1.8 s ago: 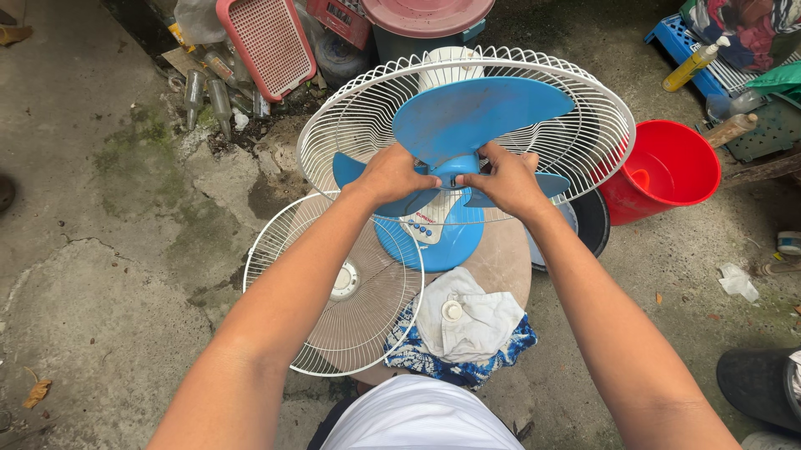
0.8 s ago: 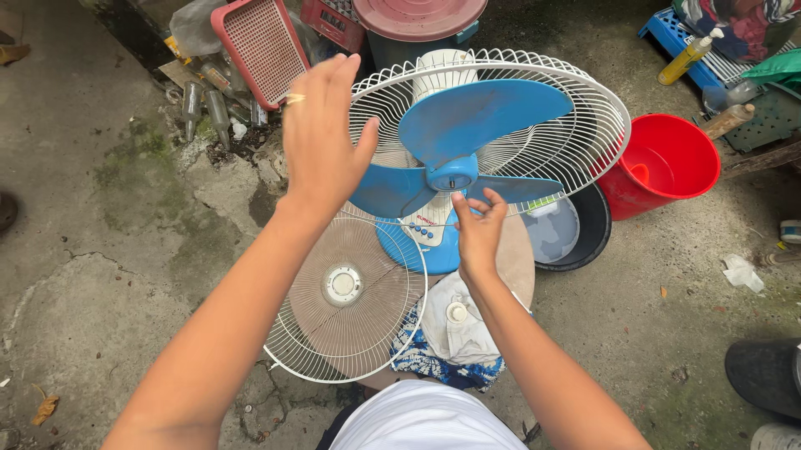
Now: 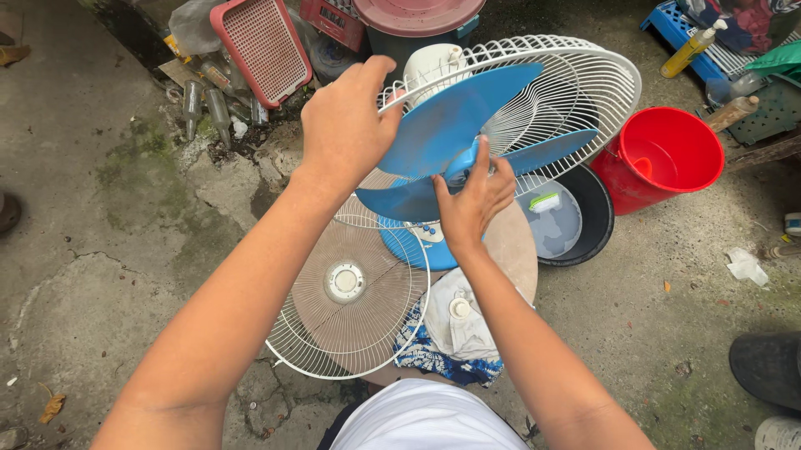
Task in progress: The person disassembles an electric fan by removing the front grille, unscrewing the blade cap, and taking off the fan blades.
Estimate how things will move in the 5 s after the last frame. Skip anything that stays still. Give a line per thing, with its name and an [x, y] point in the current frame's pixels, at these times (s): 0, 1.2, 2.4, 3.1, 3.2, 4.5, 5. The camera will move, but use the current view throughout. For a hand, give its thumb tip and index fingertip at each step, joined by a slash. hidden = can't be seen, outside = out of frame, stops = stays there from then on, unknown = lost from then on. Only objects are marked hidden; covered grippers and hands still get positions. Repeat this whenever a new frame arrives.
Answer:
blue three-blade fan propeller: [461, 157] [461, 177] [462, 215] [464, 262] [461, 265] [333, 279] [332, 293]
left hand: [395, 103]/[387, 70] [433, 56]/[435, 21] [449, 155]/[449, 161] [429, 217]/[427, 212] [424, 223]/[425, 224] [327, 317]/[330, 303] [335, 321]/[327, 309]
right hand: [433, 181]/[491, 141] [431, 195]/[484, 152] [447, 239]/[472, 199] [455, 281]/[478, 255] [455, 283]/[477, 258] [451, 298]/[452, 283] [460, 231]/[460, 223]

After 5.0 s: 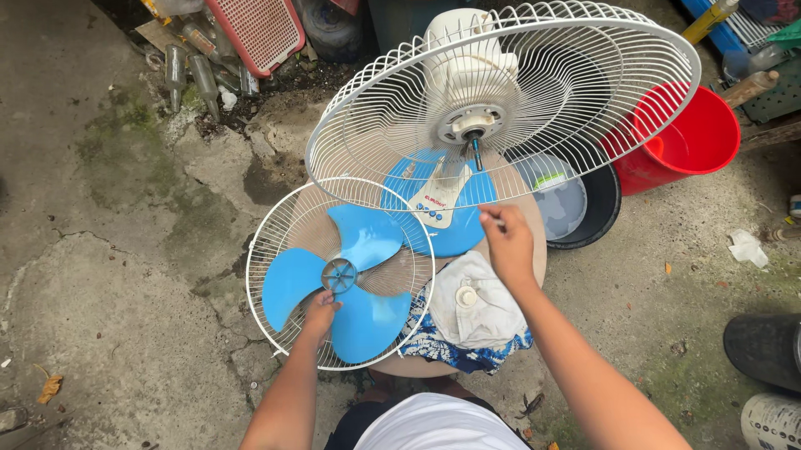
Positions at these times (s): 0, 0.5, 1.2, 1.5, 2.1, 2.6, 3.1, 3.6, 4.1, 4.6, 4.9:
left hand: [341, 303]/[332, 289] [383, 239]/[380, 230] [459, 155]/[459, 150] [469, 139]/[471, 138] [480, 158]/[479, 154] [466, 144]/[467, 139] [466, 135]/[469, 136] [465, 135]/[466, 136] [464, 140]/[464, 142] [467, 143]/[465, 142] [483, 159]/[481, 156]
right hand: [482, 217]/[481, 208] [487, 139]/[482, 147] [481, 150]/[478, 163] [487, 149]/[486, 157] [481, 138]/[480, 140] [482, 135]/[478, 140] [484, 138]/[480, 138] [478, 128]/[479, 131] [489, 138]/[483, 139] stops

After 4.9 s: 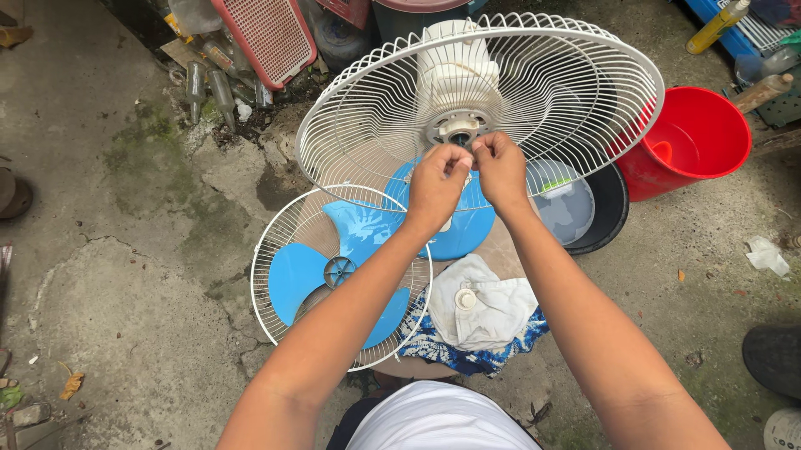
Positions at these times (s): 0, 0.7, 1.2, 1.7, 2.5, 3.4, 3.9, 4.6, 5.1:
left hand: [467, 163]/[466, 161] [451, 144]/[448, 150] [459, 150]/[455, 153] [452, 146]/[457, 146] [454, 133]/[457, 137] [457, 140]/[462, 144] [457, 142]/[460, 147] [461, 161]/[460, 171] [460, 143]/[462, 152]

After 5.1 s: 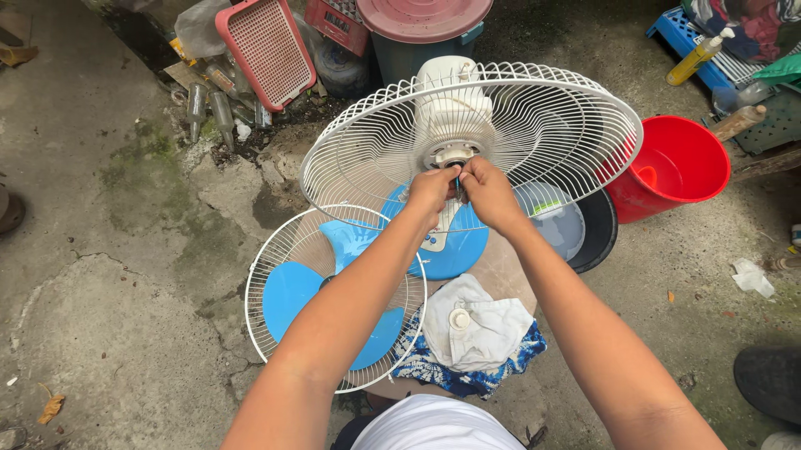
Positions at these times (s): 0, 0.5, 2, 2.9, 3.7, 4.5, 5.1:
left hand: [457, 167]/[459, 176] [456, 163]/[462, 173] [448, 164]/[446, 171] [452, 167]/[449, 164] [429, 188]/[427, 179] [426, 185]/[424, 179] [459, 116]/[458, 65]
right hand: [464, 174]/[464, 180] [466, 198]/[467, 207] [462, 162]/[462, 166] [509, 167]/[507, 173] [515, 265]/[511, 264] [508, 259]/[513, 261] [457, 163]/[475, 157]

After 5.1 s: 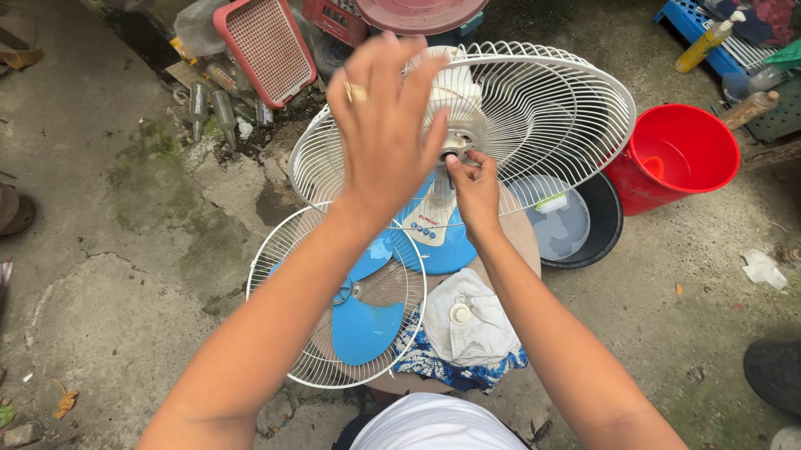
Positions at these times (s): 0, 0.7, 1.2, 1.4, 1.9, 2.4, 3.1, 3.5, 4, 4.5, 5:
left hand: [441, 112]/[435, 61] [403, 70]/[403, 61] [406, 86]/[407, 71] [408, 83]/[407, 73] [409, 78]/[408, 69] [412, 78]/[410, 69] [409, 75]/[407, 65] [413, 73]/[407, 68] [412, 69]/[407, 66] [406, 79]/[405, 67] [405, 81]/[404, 67]
right hand: [449, 159]/[468, 153] [438, 158]/[466, 155] [427, 152]/[467, 158] [426, 154]/[466, 153] [429, 170]/[461, 149] [445, 151]/[468, 155] [434, 153]/[469, 150] [448, 143]/[465, 155] [449, 143]/[470, 154] [441, 150]/[470, 154] [456, 143]/[446, 166]

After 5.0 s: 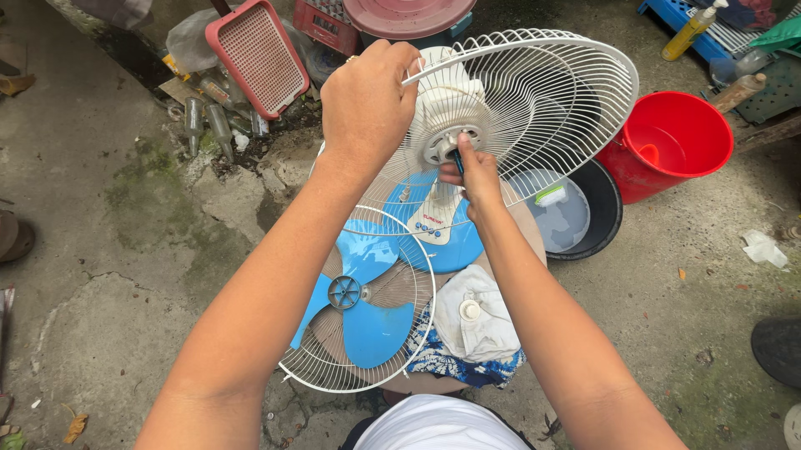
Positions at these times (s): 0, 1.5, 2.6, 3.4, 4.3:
right hand: [460, 138]/[452, 161] [442, 148]/[474, 147] [457, 135]/[474, 146] [441, 150]/[477, 143] [454, 140]/[470, 152]

